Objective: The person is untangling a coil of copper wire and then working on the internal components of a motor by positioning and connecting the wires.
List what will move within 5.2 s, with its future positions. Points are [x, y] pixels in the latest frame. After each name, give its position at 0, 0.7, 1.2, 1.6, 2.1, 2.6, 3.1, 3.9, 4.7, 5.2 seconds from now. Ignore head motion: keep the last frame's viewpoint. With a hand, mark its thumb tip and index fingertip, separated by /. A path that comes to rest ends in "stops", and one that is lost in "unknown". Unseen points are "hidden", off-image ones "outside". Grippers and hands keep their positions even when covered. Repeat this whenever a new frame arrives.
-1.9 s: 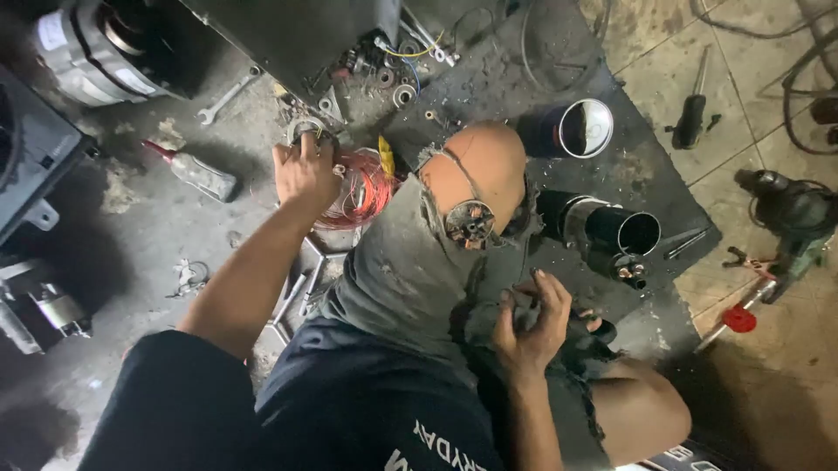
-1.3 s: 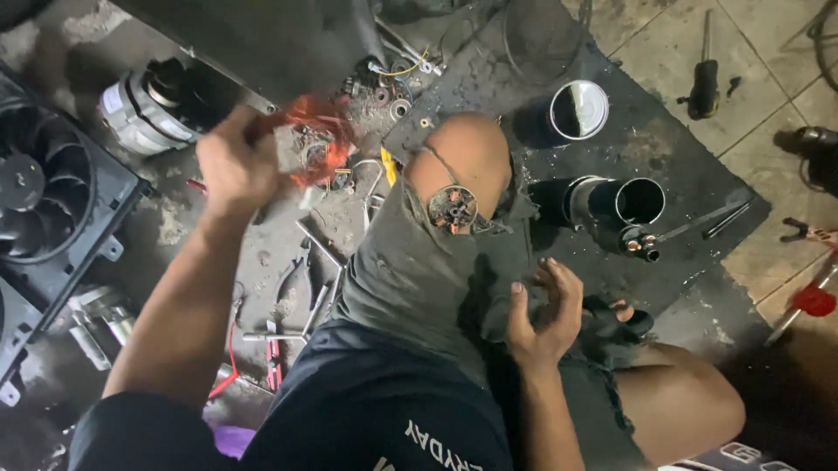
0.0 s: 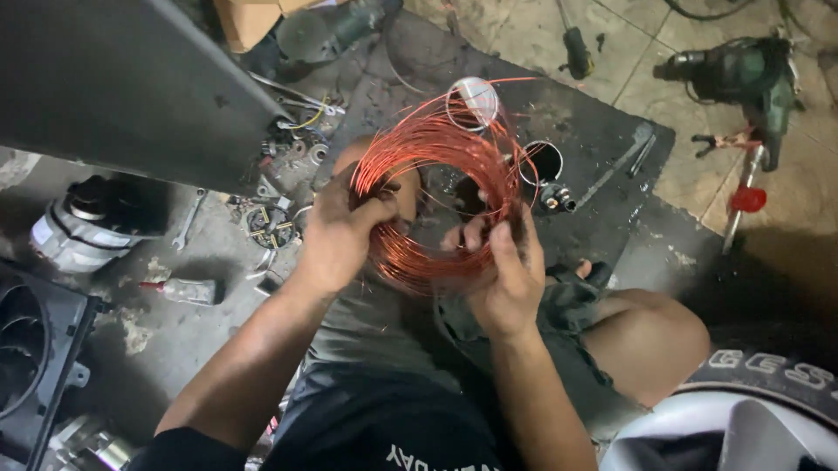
coil of copper wire: [439, 194] [489, 219] [488, 216] [493, 221] [491, 224] [494, 234] [510, 250] [510, 257] [508, 251] [495, 262]
left hand: [401, 208]/[399, 194] [421, 234]/[418, 186] [417, 202]/[418, 168] [419, 214]/[425, 202] [422, 195]/[426, 191] [410, 194]/[420, 193] [436, 236]/[439, 218] [445, 244]/[459, 222] [422, 302]/[437, 255] [263, 200]/[241, 171]
right hand: [504, 223]/[485, 194] [555, 241]/[543, 214] [545, 241]/[540, 218] [564, 241]/[554, 223] [571, 246]/[559, 243] [563, 245]/[547, 231] [557, 252]/[539, 253] [551, 262]/[538, 257] [564, 254]/[546, 261] [557, 261]/[532, 253]

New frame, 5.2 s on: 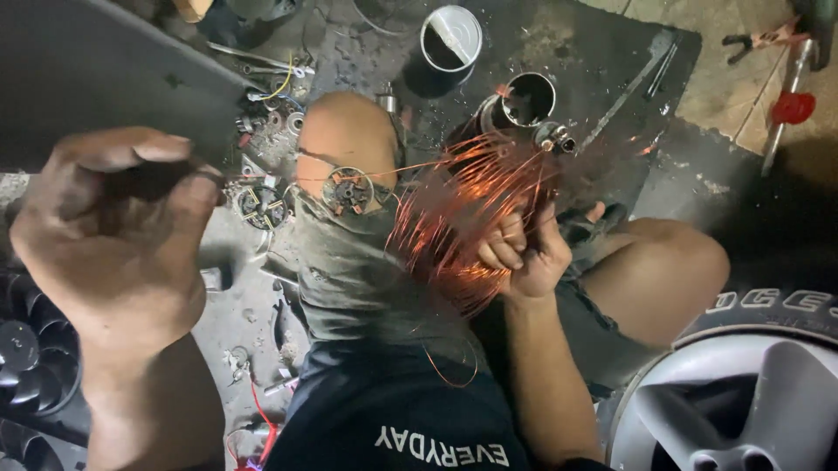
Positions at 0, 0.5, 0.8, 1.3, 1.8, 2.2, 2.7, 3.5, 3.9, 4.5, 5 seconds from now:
coil of copper wire: [474, 216] [480, 227] [475, 242] [493, 274] [436, 289] [434, 325] [414, 352] [404, 353] [483, 295] [241, 278] [230, 291]
dark-handled cutting pliers: hidden [279, 319] [279, 319] [279, 319] [299, 308] [284, 314] [303, 349] [331, 333] [305, 323] [296, 328] [287, 333]
left hand: [205, 182]/[165, 154] [88, 133]/[24, 117] [1, 152]/outside [130, 238]/[102, 225] [325, 316]/[291, 305] [295, 322]/[293, 316] [303, 372]/[320, 339] [315, 361]/[327, 324] [307, 347]/[304, 322] [247, 288]/[198, 252] [206, 305]/[212, 292]
right hand: [553, 206]/[522, 201] [581, 213]/[561, 239] [572, 225]/[567, 209] [561, 275]/[551, 250] [489, 293]/[483, 277] [481, 353]/[474, 332] [449, 395]/[437, 369] [438, 377]/[421, 364] [539, 314]/[541, 297] [272, 263]/[283, 256] [351, 263]/[355, 234]

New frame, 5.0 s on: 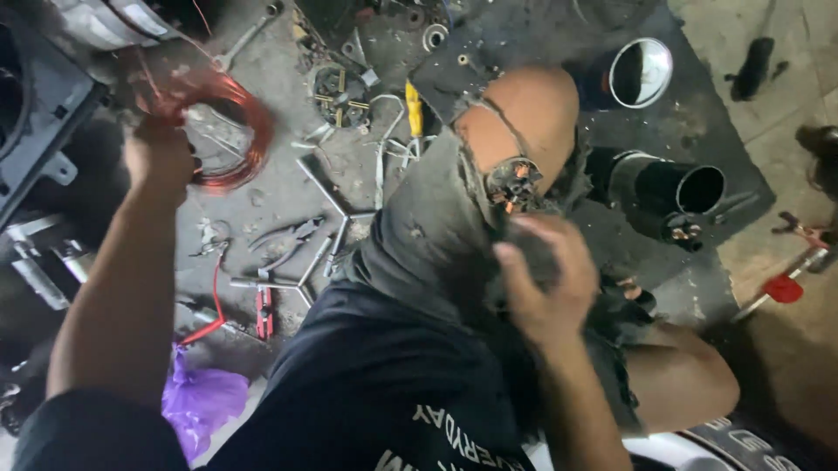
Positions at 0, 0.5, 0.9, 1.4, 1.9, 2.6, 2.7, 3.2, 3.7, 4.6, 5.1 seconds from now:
coil of copper wire: [209, 131] [259, 130] stops
round motor brush holder with copper contacts: [513, 184] [513, 184] [513, 184] [513, 184] [513, 184] [513, 184] [513, 184] [510, 162] [511, 155] [506, 157] [515, 154]
short piece of copper wire: hidden hidden hidden [509, 241] [527, 254] [517, 249] [513, 243] [509, 213] [504, 180] hidden hidden
left hand: [173, 130]/[185, 119] [343, 163]/[348, 127] [377, 183]/[382, 169] [504, 238]/[506, 231] [523, 251]/[512, 254] [515, 259]/[505, 243] [506, 258]/[505, 240] [473, 198]/[507, 173] [501, 177]/[508, 165] [482, 172]/[491, 168] [480, 173]/[486, 170]
right hand: [493, 244]/[517, 220] [523, 236]/[541, 215] [518, 237]/[533, 224] [514, 254]/[518, 243] [542, 257]/[538, 256] [538, 248]/[522, 263] [534, 247]/[523, 258] [503, 195]/[523, 144] [487, 183]/[531, 160] [488, 180]/[517, 160] [498, 173]/[517, 161]

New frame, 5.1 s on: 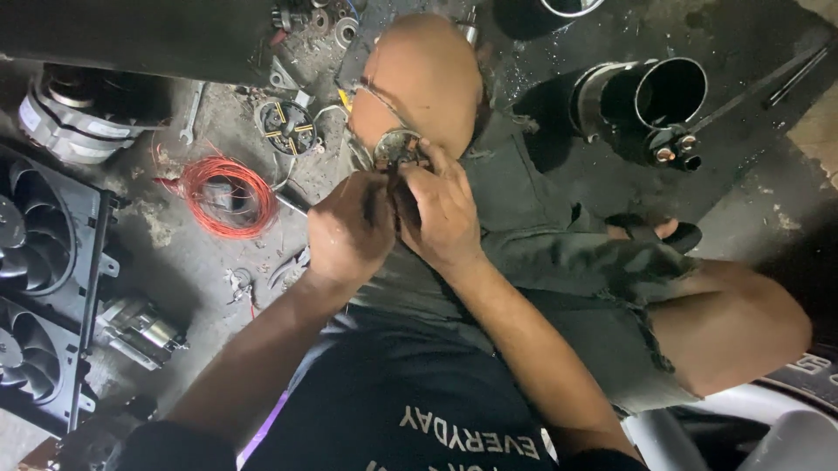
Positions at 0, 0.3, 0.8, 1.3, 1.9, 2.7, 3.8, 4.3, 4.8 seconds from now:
round motor brush holder with copper contacts: [399, 154] [397, 153] [395, 154] [398, 161] [460, 230] [537, 284] [533, 300] [426, 336] [489, 304]
left hand: [377, 186]/[385, 179] [381, 189]/[385, 177] [384, 190]/[385, 177] [387, 190]/[388, 186] [410, 231]/[430, 233] [515, 304]/[525, 292] [465, 300]/[486, 296] [437, 317]/[426, 324] [219, 296]/[207, 285]
right hand: [394, 179]/[396, 163] [407, 182]/[390, 160] [399, 175]/[387, 158] [419, 180]/[383, 135] [451, 244]/[459, 207] [516, 278]/[519, 242] [498, 311]/[513, 271] [440, 350]/[433, 342] [503, 321]/[491, 286]

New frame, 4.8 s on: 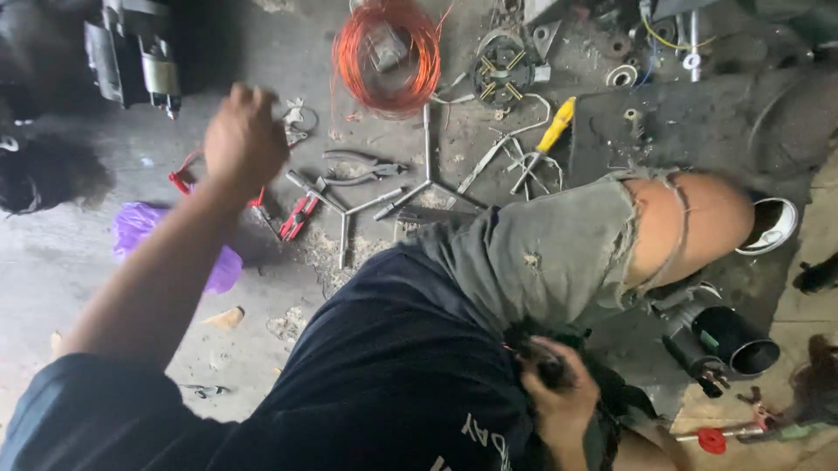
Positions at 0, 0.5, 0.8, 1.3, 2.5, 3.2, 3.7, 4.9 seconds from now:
round motor brush holder with copper contacts: [540, 360] [557, 335] [569, 351] [590, 386] [611, 379] [605, 400] [615, 408] [603, 396]
dark-handled cutting pliers: [365, 167] [383, 170] [479, 234] [647, 385] [641, 398] [679, 417] [636, 402] [703, 453]
short piece of copper wire: hidden [562, 293] [595, 277] [649, 291] [619, 323] [616, 374] [647, 334] hidden
left hand: [275, 127]/[271, 104] [369, 176]/[370, 168] [465, 220]/[478, 203] [542, 336]/[623, 345] [523, 360]/[596, 354] [581, 354]/[645, 364] [537, 373]/[589, 348] [608, 393]/[642, 406]
right hand: [525, 373]/[539, 342] [553, 331]/[565, 306] [570, 344]/[577, 324] [590, 382]/[605, 369] [612, 382]/[627, 361] [606, 395]/[619, 379] [599, 389]/[636, 402] [599, 398]/[614, 382]

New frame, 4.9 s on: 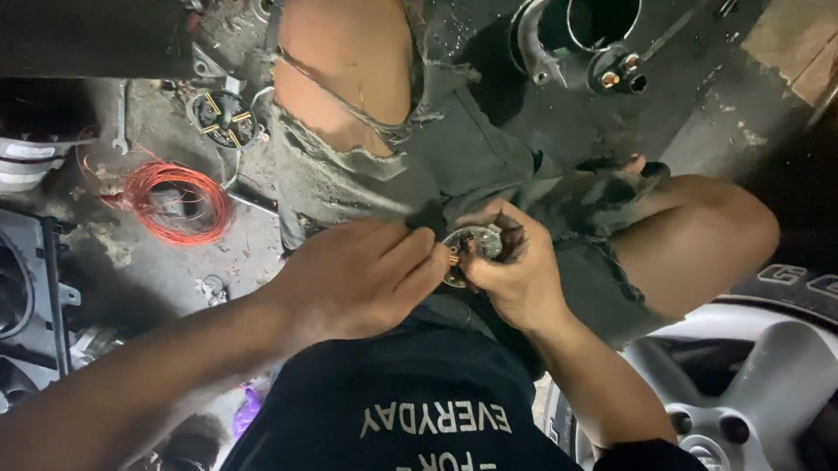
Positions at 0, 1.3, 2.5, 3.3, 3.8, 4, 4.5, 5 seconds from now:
round motor brush holder with copper contacts: [470, 255] [458, 262] [451, 237] [456, 237] [449, 238] [447, 237] [485, 230] [527, 227]
dark-handled cutting pliers: [412, 262] [421, 248] [385, 222] [414, 212] [384, 219] [347, 222] [361, 273] [361, 273]
left hand: [418, 265]/[443, 246] [425, 249]/[445, 229] [288, 288]/[343, 185] [343, 228]/[363, 170] [326, 230]/[327, 217] [312, 245]/[315, 222] [420, 341]/[420, 304] [451, 376]/[456, 357]
right hand: [468, 261]/[465, 234] [454, 261]/[454, 228] [450, 237]/[454, 204] [454, 235]/[458, 202] [440, 238]/[446, 204] [440, 237]/[446, 207] [509, 223]/[493, 195] [566, 225]/[546, 193]

